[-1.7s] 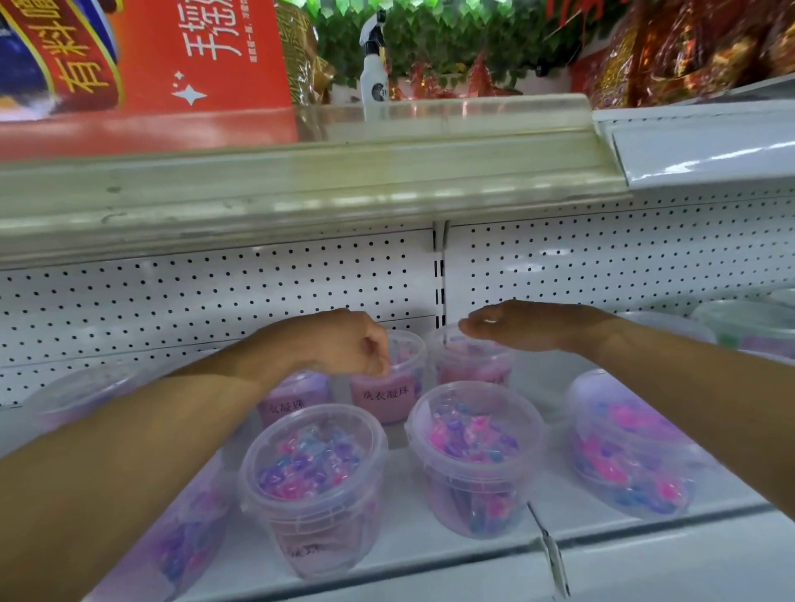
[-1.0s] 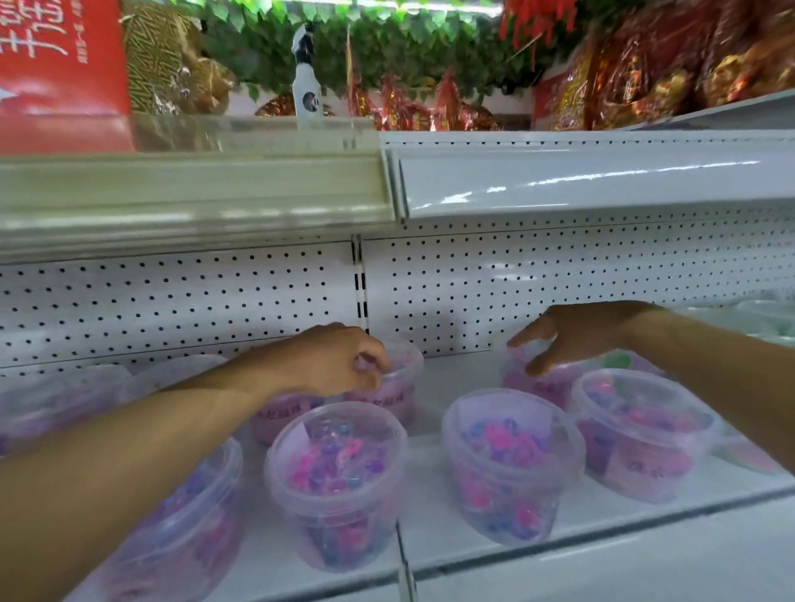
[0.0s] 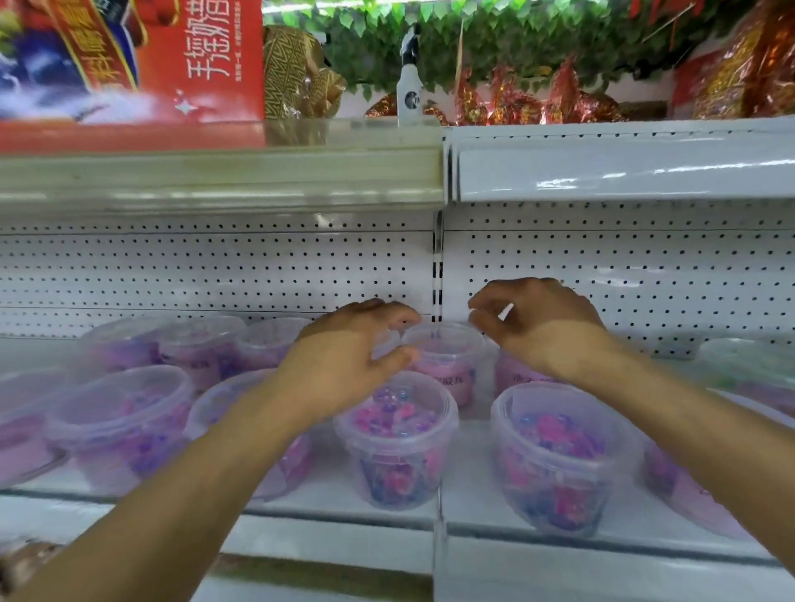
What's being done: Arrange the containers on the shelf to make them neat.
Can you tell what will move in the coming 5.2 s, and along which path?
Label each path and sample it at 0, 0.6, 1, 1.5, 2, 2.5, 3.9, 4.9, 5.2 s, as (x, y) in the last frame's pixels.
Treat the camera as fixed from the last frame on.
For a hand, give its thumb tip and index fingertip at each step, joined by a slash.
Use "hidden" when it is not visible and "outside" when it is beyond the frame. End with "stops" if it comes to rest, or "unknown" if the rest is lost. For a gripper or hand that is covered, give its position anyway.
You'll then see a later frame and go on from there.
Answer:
clear tub of pink and purple pods: (22, 428) (22, 428) (23, 427) (38, 412) (36, 409) (36, 409) (55, 405) (59, 402) (40, 397)
clear tub of pink and purple pods: (124, 428) (124, 428) (114, 431) (118, 417) (132, 409) (132, 409) (98, 413) (67, 410) (104, 411)
left hand: (418, 347)/(424, 313) outside/(2, 380) outside outside (30, 324)/(55, 313) (121, 334)/(139, 329) outside/(7, 383) outside/(12, 369) (55, 415)/(121, 376)
right hand: (471, 308)/(464, 306) (100, 394)/(123, 379) (13, 441)/(94, 398) (84, 423)/(67, 401) (99, 333)/(108, 330) (189, 337)/(203, 340) (47, 420)/(88, 382) (83, 366)/(108, 341) (153, 410)/(196, 387)

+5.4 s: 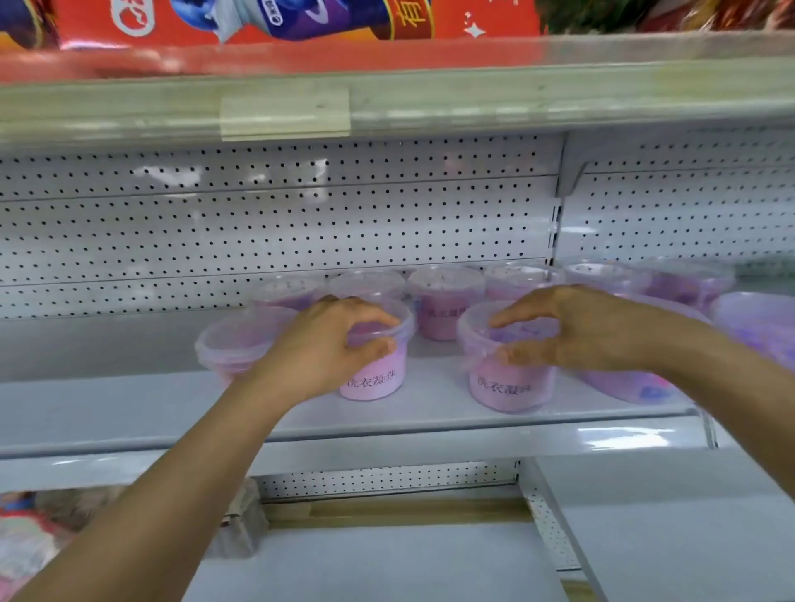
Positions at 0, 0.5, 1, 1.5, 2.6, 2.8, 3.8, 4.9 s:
clear tub of pink and purple pods: (511, 356) (467, 348) (478, 347) (474, 348) (453, 338) stops
clear tub of pink and purple pods: (640, 360) (640, 360) (643, 349) (598, 345) (602, 340) (602, 340) (594, 338) (594, 341)
clear tub of pink and purple pods: (760, 329) (760, 329) (760, 329) (760, 329) (760, 329) (786, 347) (714, 335) (667, 334)
left hand: (395, 344)/(398, 322) (395, 343)/(401, 327) (512, 333)/(502, 327) (503, 331)/(496, 327) (579, 326)/(575, 296) (621, 328)/(604, 311) (613, 326)/(600, 319) (634, 320)/(615, 306)
right hand: (495, 353)/(482, 325) (453, 342)/(440, 313) (644, 356)/(613, 314) (602, 357)/(573, 327) (679, 298)/(646, 265) outside/(768, 297) (740, 305)/(705, 297) (710, 336)/(683, 296)

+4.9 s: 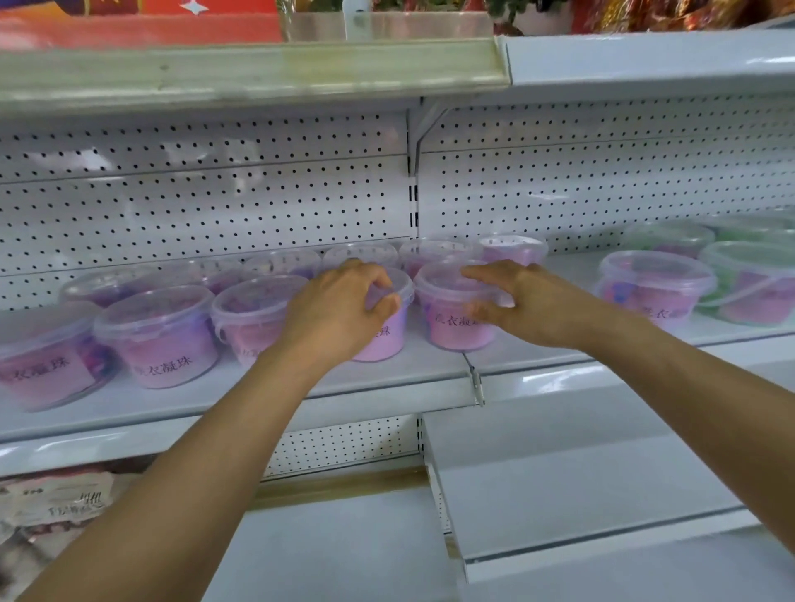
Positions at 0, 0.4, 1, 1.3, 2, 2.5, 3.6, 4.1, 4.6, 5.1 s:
clear tub of pink and purple pods: (458, 304) (478, 303) (477, 303) (474, 302) (461, 305) stops
clear tub of pink and purple pods: (655, 290) (655, 293) (554, 296) (549, 296) stops
clear tub of pink and purple pods: (360, 254) (360, 254) (360, 254) (360, 254) (360, 254) (360, 254) (348, 256) (343, 257) (331, 255) hidden
clear tub of pink and purple pods: (283, 263) (283, 263) (283, 263) (283, 263) (283, 263) (283, 263) (283, 261) (277, 261) (266, 260) hidden
left hand: (398, 293)/(392, 280) (490, 298)/(480, 278) (490, 296)/(484, 285) (490, 295)/(481, 285) (459, 240)/(454, 238) (451, 249)/(452, 252) (269, 285)/(287, 254) (265, 292)/(288, 272) (176, 254)/(197, 231) (10, 307)/(62, 263)
right hand: (465, 304)/(459, 268) (663, 308)/(653, 257) (570, 294)/(549, 266) (567, 292)/(544, 265) (516, 215)/(499, 226) (515, 234)/(503, 249) (343, 284)/(341, 243) (340, 280)/(338, 259) (323, 263)/(333, 271) (123, 295)/(158, 259)

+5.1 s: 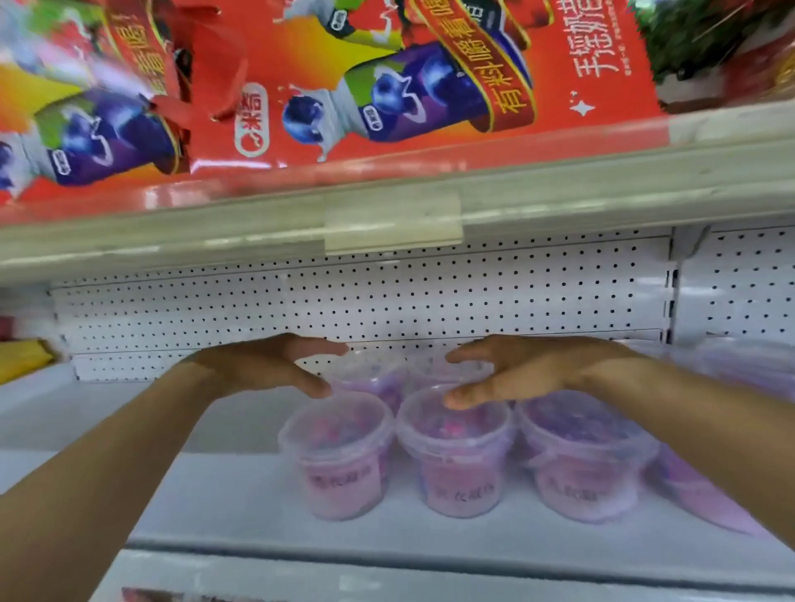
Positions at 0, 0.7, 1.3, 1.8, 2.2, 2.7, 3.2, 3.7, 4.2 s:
clear tub of pink and purple pods: (338, 456) (338, 456) (338, 456) (336, 460) (330, 462) (325, 464) (318, 520) hidden hidden
clear tub of pink and purple pods: (457, 451) (457, 451) (457, 451) (457, 451) (457, 451) (452, 459) (479, 460) (479, 460) hidden
clear tub of pink and purple pods: (445, 369) (439, 370) (434, 372) (435, 372) (429, 378) (417, 384) hidden hidden hidden
left hand: (328, 401)/(356, 353) (351, 411)/(367, 382) (353, 406)/(366, 381) (350, 464)/(379, 394) (350, 456)/(375, 397) (350, 460)/(373, 392) (575, 541)/(563, 455) unknown
right hand: (442, 401)/(440, 353) (420, 411)/(429, 370) (416, 413)/(425, 376) (412, 372)/(426, 382) (417, 371)/(420, 371) (421, 478)/(399, 411) (718, 501)/(682, 465) unknown

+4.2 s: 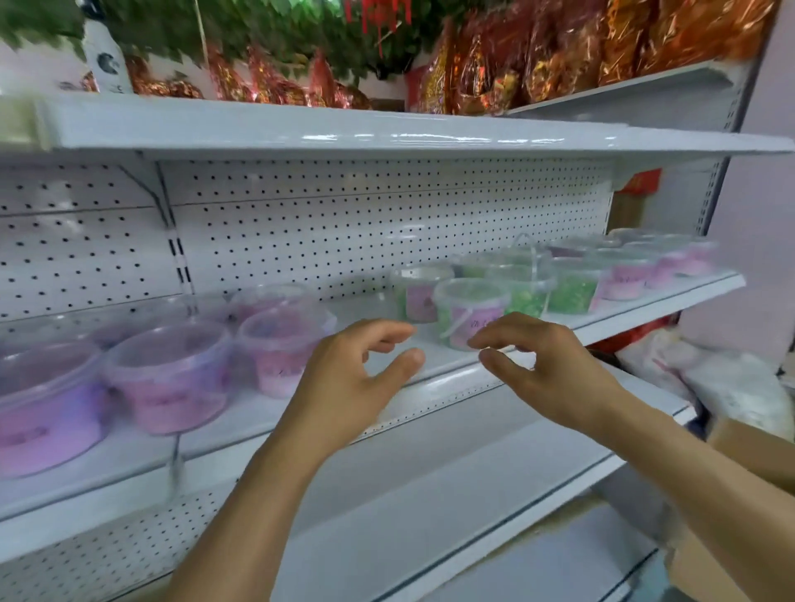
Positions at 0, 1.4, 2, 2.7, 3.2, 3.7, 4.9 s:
clear tub of green pods: (422, 292) (401, 286) (393, 290) (389, 293) stops
clear tub of green pods: (482, 267) (474, 270) (467, 268) (462, 269) (455, 272) (455, 268) (440, 273)
left hand: (423, 351)/(421, 329) (407, 276)/(400, 276) (403, 290)/(391, 270) (394, 293)/(392, 272) (412, 286)/(391, 274) (412, 285)/(390, 276) (410, 283)/(393, 282)
right hand: (482, 352)/(467, 345) (466, 278)/(454, 264) (459, 273)/(449, 256) (434, 262)/(459, 256) (452, 254)/(435, 255) (455, 270)/(450, 266) (445, 275)/(433, 266)

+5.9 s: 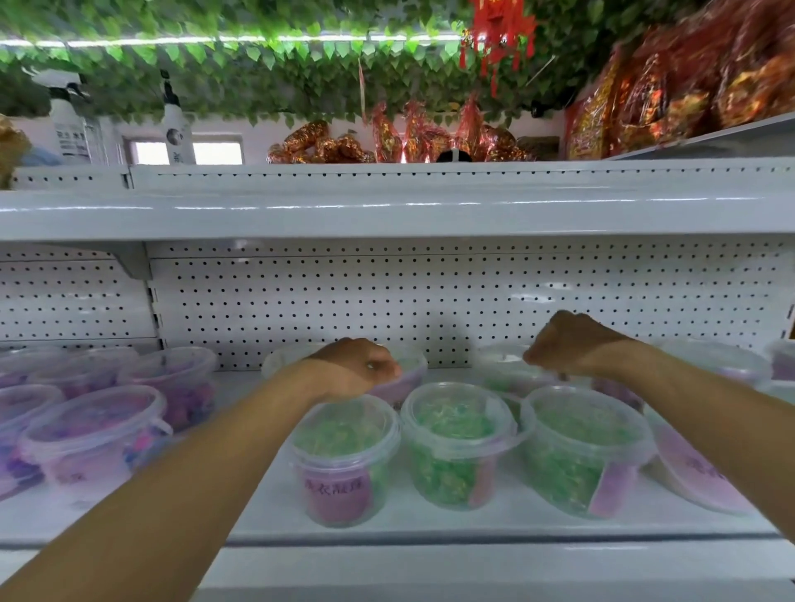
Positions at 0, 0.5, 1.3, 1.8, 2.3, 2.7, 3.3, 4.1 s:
clear tub of green pods: (397, 375) (395, 373) (378, 365) stops
clear tub of green pods: (512, 371) (474, 366) (485, 369) (493, 366) stops
clear tub of green pods: (631, 367) (631, 367) (631, 367) (567, 370) (561, 368) (572, 372) stops
clear tub of green pods: hidden (718, 359) (718, 359) (718, 359) (716, 362) (715, 365) (637, 372) (663, 367)
left hand: (399, 368)/(397, 379) (390, 375)/(395, 381) (493, 358)/(487, 364) (488, 369)/(479, 382) (531, 353)/(539, 363) (562, 376)/(568, 370) (570, 377)/(569, 374) (668, 370)/(669, 380)
right hand: (531, 357)/(544, 368) (471, 378)/(469, 362) (596, 340)/(584, 324) (579, 377)/(571, 370) (580, 361)/(562, 352) (740, 376)/(715, 363) (680, 374)/(632, 367) outside

